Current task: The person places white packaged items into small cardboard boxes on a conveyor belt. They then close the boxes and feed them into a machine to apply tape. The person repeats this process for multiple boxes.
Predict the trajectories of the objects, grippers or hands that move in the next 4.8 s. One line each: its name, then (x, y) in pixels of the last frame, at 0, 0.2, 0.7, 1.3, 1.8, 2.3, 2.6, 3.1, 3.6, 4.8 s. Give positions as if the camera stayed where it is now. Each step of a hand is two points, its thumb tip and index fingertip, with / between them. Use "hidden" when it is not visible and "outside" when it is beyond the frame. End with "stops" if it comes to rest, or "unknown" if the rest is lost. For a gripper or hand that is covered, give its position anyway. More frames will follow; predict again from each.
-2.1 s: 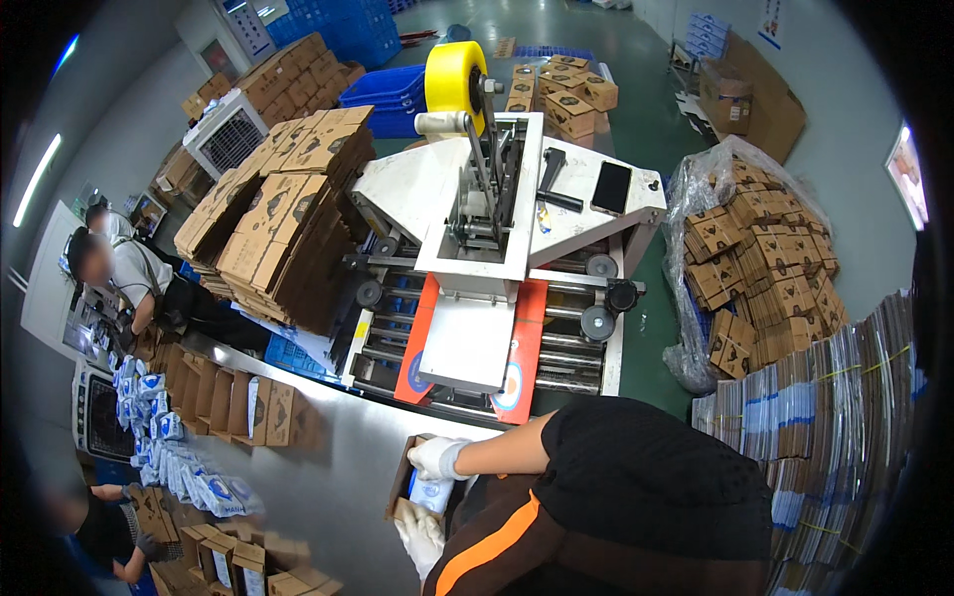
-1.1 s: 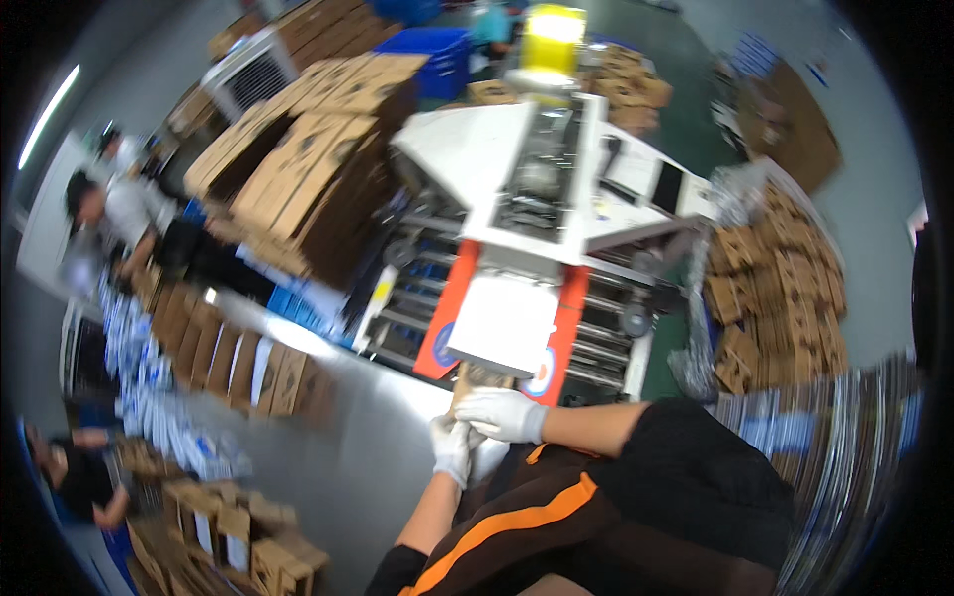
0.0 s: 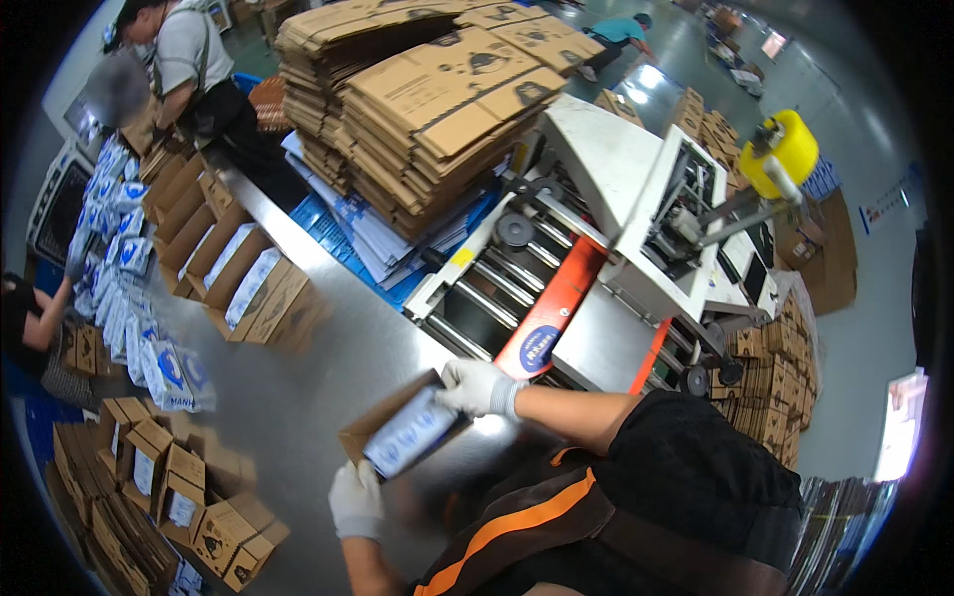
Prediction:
small cardboard box of wipes: (405, 429) (416, 443) (415, 447) (524, 440) (566, 394) hidden hidden hidden hidden hidden
small cardboard box of wipes: (259, 295) (259, 295) (259, 295) (259, 295) (259, 295) (259, 295) (267, 305) (282, 436) (324, 501) (324, 501)
small cardboard box of wipes: (231, 261) (231, 261) (231, 261) (231, 261) (231, 261) (231, 261) (226, 277) (301, 405) (424, 533) (424, 533)
small cardboard box of wipes: (203, 246) (203, 246) (203, 246) (203, 246) (203, 246) (203, 246) (203, 264) (325, 333) (447, 502) (526, 457)
left hand: (358, 459)/(358, 459) (398, 482)/(386, 467) (392, 442)/(353, 432) (482, 460)/(475, 446) (484, 459)/(478, 445) (332, 514)/(316, 508) (328, 523)/(298, 524) (349, 502)/(332, 487) (347, 542)/(345, 525) (503, 496)/(466, 469)
right hand: (434, 400)/(446, 389) (440, 428)/(446, 421) (432, 460)/(415, 422) (534, 454)/(507, 429) (533, 486)/(511, 484) (255, 288)/(225, 267) (240, 286)/(201, 247) (300, 395)/(297, 322) (411, 466)/(392, 436) (517, 443)/(520, 459)

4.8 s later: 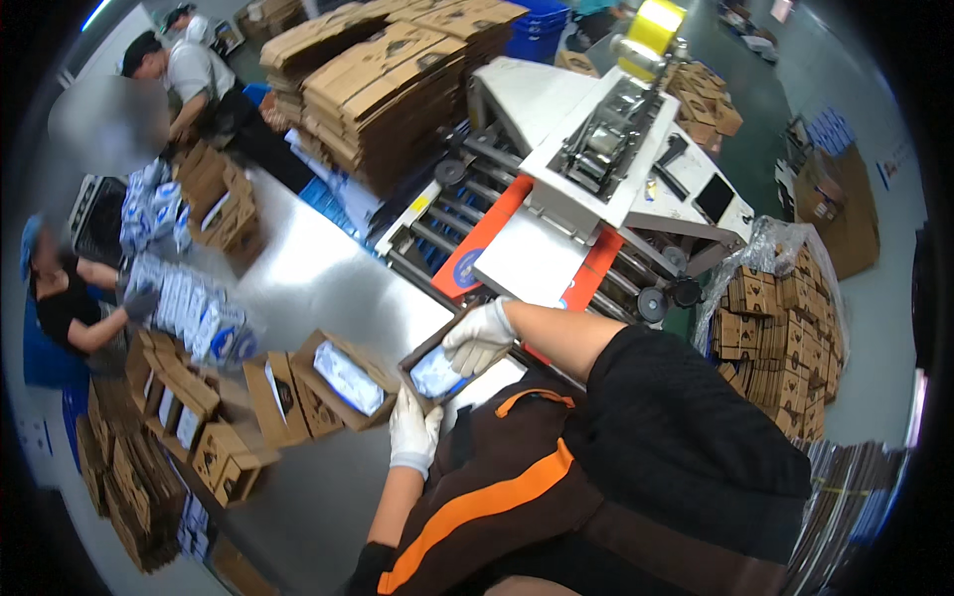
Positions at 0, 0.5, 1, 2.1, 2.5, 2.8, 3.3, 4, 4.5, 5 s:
small cardboard box of wipes: (286, 398) (286, 398) (286, 398) (286, 398) (286, 398) (286, 398) (315, 441) (387, 416) (391, 406) (443, 387)
small cardboard box of wipes: (346, 378) (346, 378) (346, 378) (393, 371) (390, 370) (444, 357) (491, 306) hidden hidden hidden
left hand: (441, 410)/(405, 377) (452, 385)/(444, 381) (447, 371)/(422, 379) (412, 403)/(363, 394) (394, 377)/(364, 377) (439, 379)/(428, 375) (338, 416)/(305, 413) (389, 451)/(361, 437) (390, 430)/(377, 407) (421, 400)/(399, 395)
right hand: (447, 352)/(452, 370) (439, 340)/(445, 346) (472, 383)/(456, 347) (437, 366)/(430, 323) (382, 356)/(367, 337) (463, 387)/(440, 350) (475, 353)/(471, 341) (420, 432)/(414, 418) (417, 430)/(421, 427) (446, 423)/(423, 378)

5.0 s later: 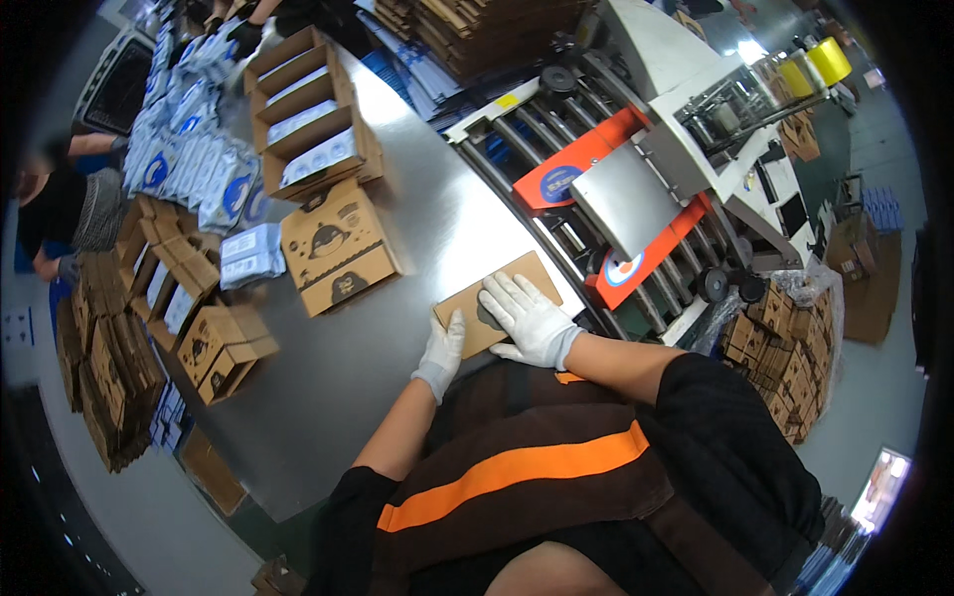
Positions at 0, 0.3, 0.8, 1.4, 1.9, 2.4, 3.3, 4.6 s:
small cardboard box of wipes: (496, 304) (544, 238) hidden hidden hidden hidden hidden hidden
small cardboard box of wipes: (337, 247) (337, 247) (331, 250) (417, 299) (404, 292) (464, 292) hidden hidden
small cardboard box of wipes: (320, 158) (320, 158) (320, 158) (320, 158) (320, 158) (320, 158) (352, 169) (304, 350)
small cardboard box of wipes: (303, 119) (303, 119) (303, 119) (303, 119) (303, 119) (303, 119) (329, 138) (358, 318)
small cardboard box of wipes: (294, 86) (294, 86) (294, 86) (294, 86) (294, 86) (294, 86) (313, 84) (418, 294)
small cardboard box of wipes: (285, 57) (285, 57) (285, 57) (285, 57) (285, 57) (285, 57) (312, 44) (496, 276)
left hand: (465, 313)/(436, 301) (531, 250)/(507, 250) (346, 291)/(350, 290) (456, 322)/(465, 306) (418, 320)/(405, 303) (445, 298)/(407, 284) (340, 200)/(361, 212) (338, 343)/(324, 340)
right hand: (496, 347)/(485, 290) (568, 271)/(555, 226) (318, 230)/(328, 213) (499, 250)/(505, 253) (426, 301)/(442, 292) (464, 323)/(456, 275) (324, 65)/(315, 44) (451, 231)/(446, 218)

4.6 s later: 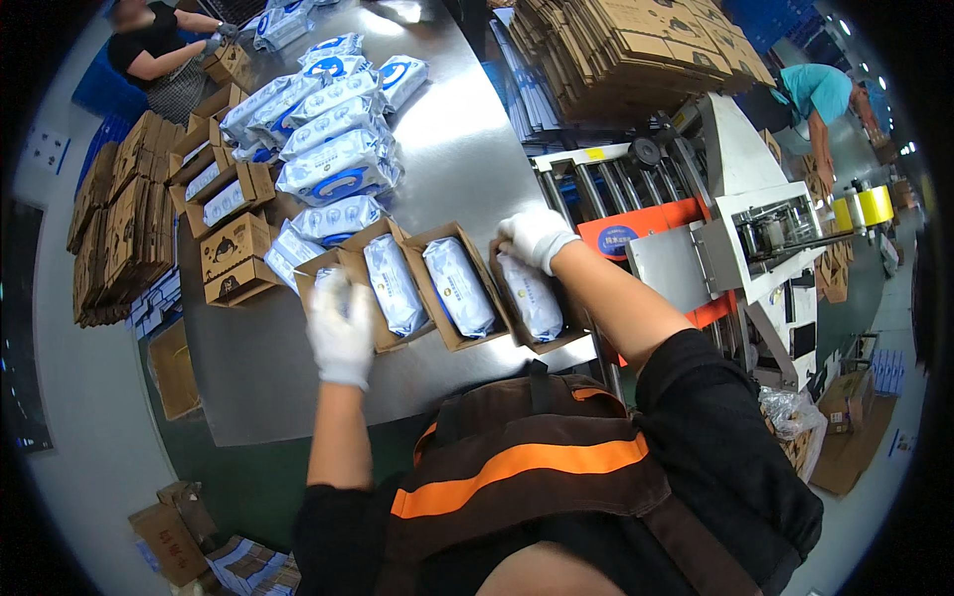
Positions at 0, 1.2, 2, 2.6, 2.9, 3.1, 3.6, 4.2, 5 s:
small cardboard box of wipes: (331, 295) (346, 316) stops
small cardboard box of wipes: (391, 283) (391, 283) (391, 283) (391, 283) (391, 283) (391, 283) (391, 283) (481, 301) (500, 311)
small cardboard box of wipes: (459, 286) (459, 286) (531, 288) (506, 270) (512, 273) (524, 285) (613, 279) hidden hidden
small cardboard box of wipes: (534, 295) (574, 313) hidden hidden hidden hidden hidden hidden hidden
left hand: (371, 299)/(356, 292) (543, 325)/(516, 330) (525, 324)/(514, 283) (498, 291)/(464, 274) (500, 278)/(482, 272) (499, 292)/(489, 283) (526, 284)/(492, 244) (485, 336)/(455, 296) (479, 318)/(442, 292)
right hand: (507, 242)/(506, 229) (561, 338)/(565, 298) (576, 279)/(576, 257) (521, 275)/(546, 286) (504, 231)/(514, 242) (519, 270)/(527, 243) (583, 292)/(577, 277) (515, 282)/(525, 288) (496, 338)/(494, 290)

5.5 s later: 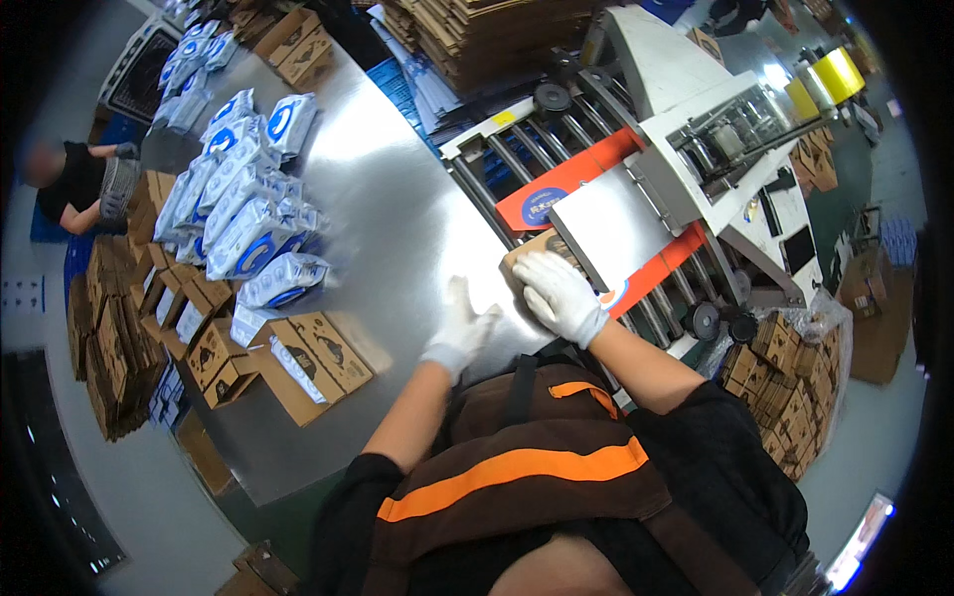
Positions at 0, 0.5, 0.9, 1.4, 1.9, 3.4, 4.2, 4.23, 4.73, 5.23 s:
small cardboard box of wipes: (309, 367) (400, 342) (395, 354) (415, 346) (532, 279) hidden hidden hidden hidden hidden
small cardboard box of wipes: (224, 362) (224, 362) (224, 362) (224, 362) (224, 362) (210, 333) (255, 465) (254, 457) (272, 338) (254, 355)
small cardboard box of wipes: (192, 317) (192, 317) (192, 317) (192, 317) (192, 317) (192, 317) (295, 475) (295, 471) (336, 362) (317, 370)
small cardboard box of wipes: (168, 301) (168, 301) (168, 301) (168, 301) (168, 301) (172, 290) (274, 437) (279, 435) (383, 328) (383, 328)
small cardboard box of wipes: (152, 277) (152, 277) (152, 277) (152, 277) (152, 277) (153, 273) (290, 394) (298, 394) (440, 312) (489, 294)
left hand: (481, 301)/(446, 268) (416, 375)/(403, 353) (411, 374)/(404, 361) (417, 352)/(369, 335) (531, 279)/(509, 272) (191, 307)/(210, 296) (267, 465)/(274, 464) (266, 459)/(273, 458) (290, 314)/(278, 306) (483, 353)/(465, 349)
right hand: (531, 294)/(523, 272) (461, 298)/(466, 295) (411, 338)/(420, 330) (413, 371)/(404, 332) (538, 281)/(530, 259) (171, 279)/(177, 268) (291, 465)/(299, 415) (296, 464)/(305, 414) (400, 353)/(422, 313) (520, 241)/(525, 229)

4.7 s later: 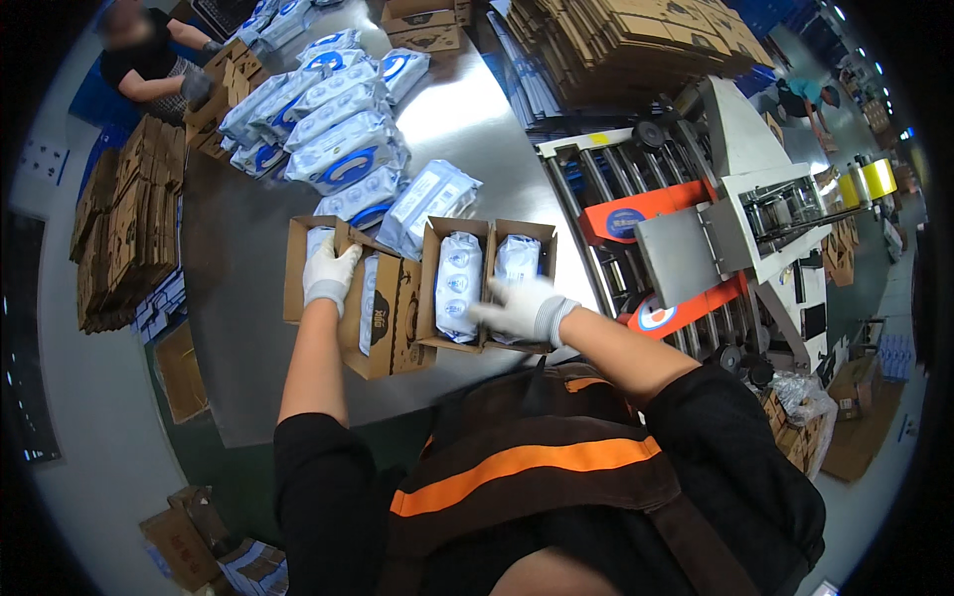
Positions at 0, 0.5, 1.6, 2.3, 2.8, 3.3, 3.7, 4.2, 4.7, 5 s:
small cardboard box of wipes: (317, 268) (291, 281) stops
small cardboard box of wipes: (382, 311) (372, 309) (372, 309) (372, 309) (372, 309) (372, 309) (372, 310) (398, 302) (416, 313) (419, 312)
small cardboard box of wipes: (455, 283) (455, 283) (455, 283) (523, 285) (528, 279) (627, 264) hidden hidden hidden hidden
small cardboard box of wipes: (522, 283) (571, 282) (647, 260) hidden hidden hidden hidden hidden hidden hidden
left hand: (353, 247)/(339, 237) (550, 334)/(523, 329) (571, 284)/(548, 244) (517, 329)/(486, 296) (512, 294)/(470, 286) (555, 289)/(537, 269) (377, 320)/(319, 307) (396, 319)/(383, 310) (423, 356)/(389, 338) (437, 351)/(427, 340)
right hand: (474, 312)/(496, 283) (596, 245)/(601, 237) (613, 301)/(608, 276) (539, 280)/(553, 275) (525, 298)/(522, 256) (596, 284)/(589, 268) (457, 317)/(460, 301) (443, 331)/(443, 330) (472, 306)/(487, 301) (434, 321)/(460, 316)

